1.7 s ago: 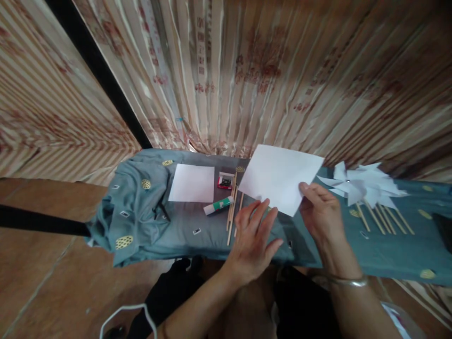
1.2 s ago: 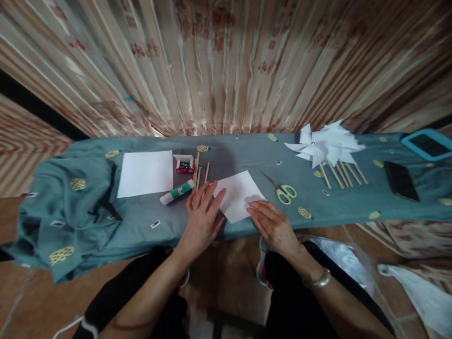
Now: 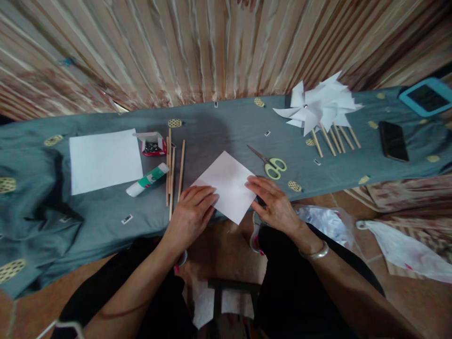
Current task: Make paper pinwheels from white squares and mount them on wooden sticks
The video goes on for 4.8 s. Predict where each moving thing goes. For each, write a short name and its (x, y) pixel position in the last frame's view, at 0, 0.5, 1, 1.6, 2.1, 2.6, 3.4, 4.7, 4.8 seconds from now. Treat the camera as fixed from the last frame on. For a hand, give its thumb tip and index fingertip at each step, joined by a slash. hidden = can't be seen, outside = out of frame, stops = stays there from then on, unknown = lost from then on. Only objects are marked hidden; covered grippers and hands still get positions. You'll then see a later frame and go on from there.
left hand: (213, 205)/(219, 198) (214, 199)/(218, 195) (210, 193)/(212, 179) (235, 218)/(236, 193) (235, 216)/(234, 190) unknown
right hand: (250, 200)/(244, 187) (249, 192)/(243, 187) (248, 188)/(244, 184) (244, 181)/(242, 178) (243, 180)/(241, 178) (243, 180)/(242, 178) (244, 179)/(244, 173) (247, 187)/(256, 164) (256, 187)/(263, 165)

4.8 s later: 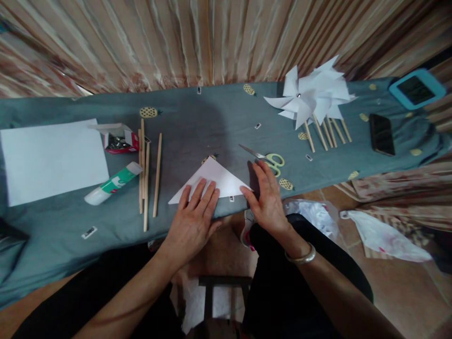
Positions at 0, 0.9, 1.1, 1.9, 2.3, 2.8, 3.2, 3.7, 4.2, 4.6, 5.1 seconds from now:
white paper square: (211, 181) (211, 182) (212, 182) (213, 184) (210, 188) (220, 179) (218, 192) (211, 190) (207, 186) (205, 183) (205, 181)
left hand: (219, 218)/(220, 192) (211, 224)/(216, 198) (199, 225)/(202, 200) (181, 217)/(177, 194) (197, 204)/(185, 171) (211, 206)/(221, 197) (202, 216)/(211, 211) (195, 213)/(199, 208) (193, 207)/(199, 183) (217, 222)/(219, 195) (220, 223)/(218, 194)
right hand: (244, 189)/(252, 164) (240, 210)/(224, 198) (239, 210)/(226, 198) (242, 193)/(240, 173) (235, 186)/(234, 185) (216, 222)/(213, 205) (242, 210)/(229, 203) (232, 193)/(230, 195) (221, 178)/(221, 178) (223, 178)/(223, 175) (222, 177)/(222, 174)

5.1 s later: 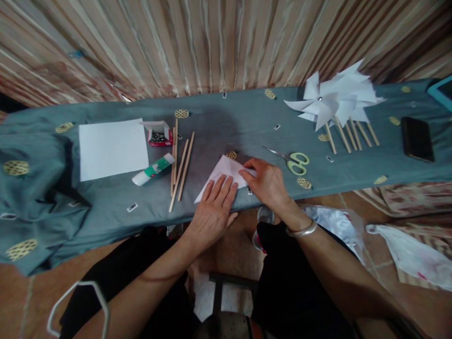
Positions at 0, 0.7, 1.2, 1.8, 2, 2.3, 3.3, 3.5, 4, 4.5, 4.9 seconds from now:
white paper square: (226, 173) (226, 173) (226, 172) (225, 172) (226, 172) (228, 173) (230, 178) (229, 178) (232, 177) (235, 153) (230, 137)
right hand: (242, 170)/(242, 168) (242, 170)/(243, 168) (241, 169)/(243, 168) (238, 173)/(241, 161) (238, 180)/(244, 161) (265, 175)/(269, 156) (252, 197)/(237, 186) (252, 197)/(238, 188) (252, 183)/(251, 161) (260, 155)/(256, 149) (268, 145)/(269, 131)

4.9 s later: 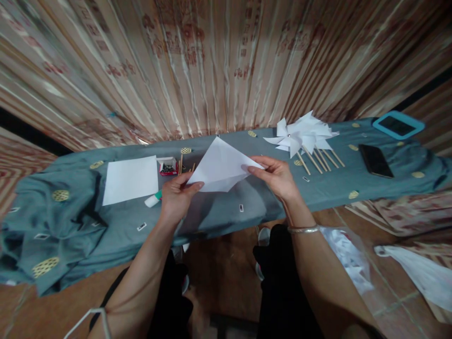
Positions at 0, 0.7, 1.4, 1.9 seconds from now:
white paper square: (221, 167) (218, 160) (211, 171) (206, 160)
green-handled scissors: hidden hidden (271, 179) (258, 178)
left hand: (204, 183)/(200, 175) (199, 179)/(195, 176) (210, 175)/(205, 173) (206, 171)/(198, 164)
right hand: (246, 171)/(247, 161) (246, 161)/(250, 156) (279, 182)/(274, 177) (263, 188)/(261, 178)

